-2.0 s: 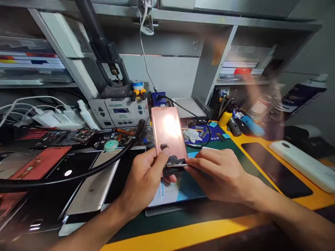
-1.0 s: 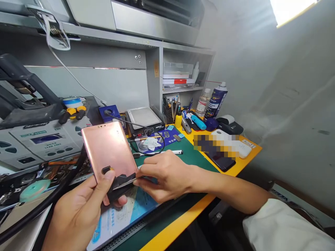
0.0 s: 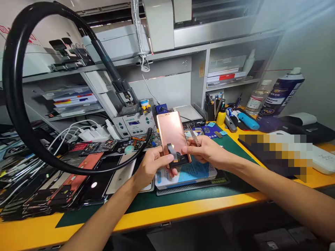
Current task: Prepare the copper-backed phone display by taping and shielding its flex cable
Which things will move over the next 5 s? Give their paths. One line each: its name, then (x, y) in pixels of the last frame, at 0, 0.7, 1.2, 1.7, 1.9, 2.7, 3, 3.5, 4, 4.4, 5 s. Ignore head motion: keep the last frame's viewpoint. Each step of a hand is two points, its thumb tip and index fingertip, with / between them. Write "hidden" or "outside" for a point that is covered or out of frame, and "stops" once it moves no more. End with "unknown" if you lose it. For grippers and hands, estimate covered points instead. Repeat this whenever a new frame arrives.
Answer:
copper-backed phone display: (173, 138) (172, 139) (166, 141) (162, 143) (162, 144) (164, 147) stops
metal tweezers: (194, 137) (191, 139) (184, 142) (180, 146) (180, 157) (181, 162) (180, 162) (181, 163) (182, 166) (181, 166) (181, 164)
left hand: (175, 155)/(177, 158) (174, 147)/(178, 158) (171, 152)/(171, 155) (165, 149)/(172, 156) (166, 149)/(170, 157) (168, 154)/(171, 164) (168, 151)/(172, 162) (169, 154)/(167, 167) (171, 155)/(169, 167) (172, 155)/(172, 166) (170, 154)/(171, 164)
right hand: (182, 150)/(191, 153) (178, 152)/(188, 157) (176, 149)/(181, 155) (183, 150)/(181, 148) (184, 157)/(181, 153) (187, 163)/(183, 157) (187, 164)/(183, 158) (187, 165)/(183, 159) (187, 167)/(186, 163) (188, 167)/(188, 167) (185, 166)/(186, 162)

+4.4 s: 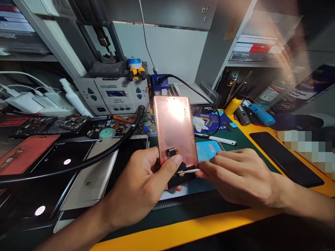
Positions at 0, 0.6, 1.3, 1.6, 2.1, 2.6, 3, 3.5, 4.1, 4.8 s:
copper-backed phone display: (175, 138) (174, 138) (173, 140) (173, 140) (174, 140) (174, 140) (174, 141) (175, 141) (175, 140) (187, 152)
metal tweezers: (194, 171) (195, 168) (199, 162) (198, 162) (197, 162) (198, 161) (197, 161) (197, 162) (208, 148) (226, 144)
left hand: (188, 158)/(186, 175) (185, 156)/(185, 172) (183, 155)/(185, 171) (182, 156)/(183, 172) (183, 158)/(185, 173) (183, 159)/(184, 174) (184, 159)/(184, 177) (185, 158)/(189, 172) (185, 157)/(188, 172) (200, 172)/(198, 194)
right hand: (205, 173)/(205, 173) (202, 173)/(204, 167) (206, 167)/(209, 163) (205, 166)/(208, 165) (204, 167)/(206, 164) (205, 165)/(205, 163) (205, 166)/(208, 167) (204, 166)/(206, 164) (210, 152)/(209, 155) (215, 157)/(218, 166)

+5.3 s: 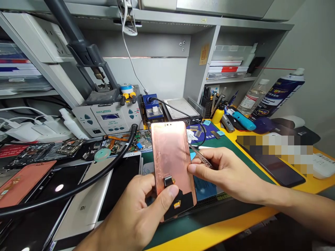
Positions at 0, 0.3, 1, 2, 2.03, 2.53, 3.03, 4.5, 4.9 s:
left hand: (177, 190)/(176, 208) (176, 190)/(176, 206) (177, 190)/(176, 197) (177, 186)/(177, 206) (177, 187)/(177, 206) (176, 191)/(180, 206) (170, 188)/(181, 196) (162, 174)/(175, 202) (167, 174)/(179, 207)
right hand: (189, 169)/(207, 176) (191, 167)/(210, 176) (192, 168)/(210, 179) (191, 169)/(210, 179) (191, 168)/(210, 180) (191, 165)/(209, 175) (191, 166)/(209, 175) (190, 167)/(205, 178) (189, 170)/(203, 182)

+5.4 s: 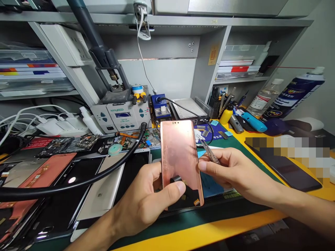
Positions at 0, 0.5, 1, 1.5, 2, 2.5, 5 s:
left hand: (186, 182)/(181, 193) (188, 185)/(192, 173) (184, 176)/(186, 178) (183, 172)/(191, 171) unknown
right hand: (199, 164)/(214, 177) (198, 167)/(213, 176) (197, 165)/(211, 175) (197, 166)/(214, 175) (197, 164)/(215, 174) (195, 167)/(212, 174) (193, 159)/(212, 166)

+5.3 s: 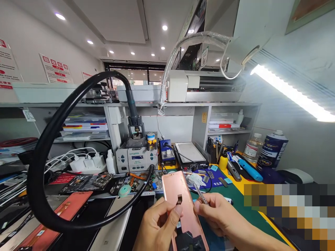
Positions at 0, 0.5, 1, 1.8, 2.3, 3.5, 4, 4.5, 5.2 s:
copper-backed phone display: (182, 215) (182, 214) (186, 214) (187, 216) (189, 223) (189, 210) (186, 210) (183, 211) (177, 205)
metal tweezers: (201, 195) (201, 198) (203, 194) (198, 194) (198, 201) (197, 193) (195, 196) (208, 193) (217, 177)
left hand: (181, 207)/(183, 224) (182, 209)/(180, 230) (186, 211)/(185, 216) (186, 214)/(186, 220) (187, 236)/(186, 233) (190, 217)/(188, 201) (184, 214)/(187, 208) (181, 213)/(181, 204) (176, 208)/(175, 202)
right hand: (192, 203)/(206, 213) (192, 203)/(207, 215) (194, 199)/(210, 209) (194, 207)/(210, 219) (193, 218)/(216, 222) (194, 205)/(211, 212) (192, 210)/(205, 218) (202, 188)/(197, 170) (234, 175)/(202, 187)

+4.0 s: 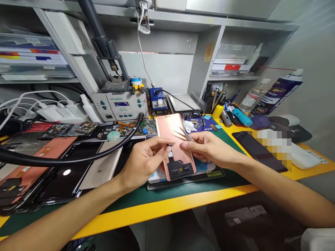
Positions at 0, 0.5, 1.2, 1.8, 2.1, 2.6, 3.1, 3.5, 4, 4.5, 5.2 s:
copper-backed phone display: (175, 146) (171, 147) (166, 142) stops
metal tweezers: (186, 134) (200, 131) (219, 107) (216, 155) (210, 152) (210, 153) (209, 155) (211, 157) (210, 157) (212, 159) (209, 157)
left hand: (173, 148)/(176, 144) (169, 148)/(170, 142) (164, 144)/(164, 140) stops
right hand: (181, 144)/(194, 151) (195, 126)/(191, 112) (246, 100)/(195, 123) (195, 166)/(189, 163) (190, 159)/(184, 159) (189, 161)/(183, 160) (190, 162)/(181, 160) (190, 166)/(182, 162) (188, 164)/(181, 162) (190, 163)/(181, 162) (187, 164)/(181, 163)

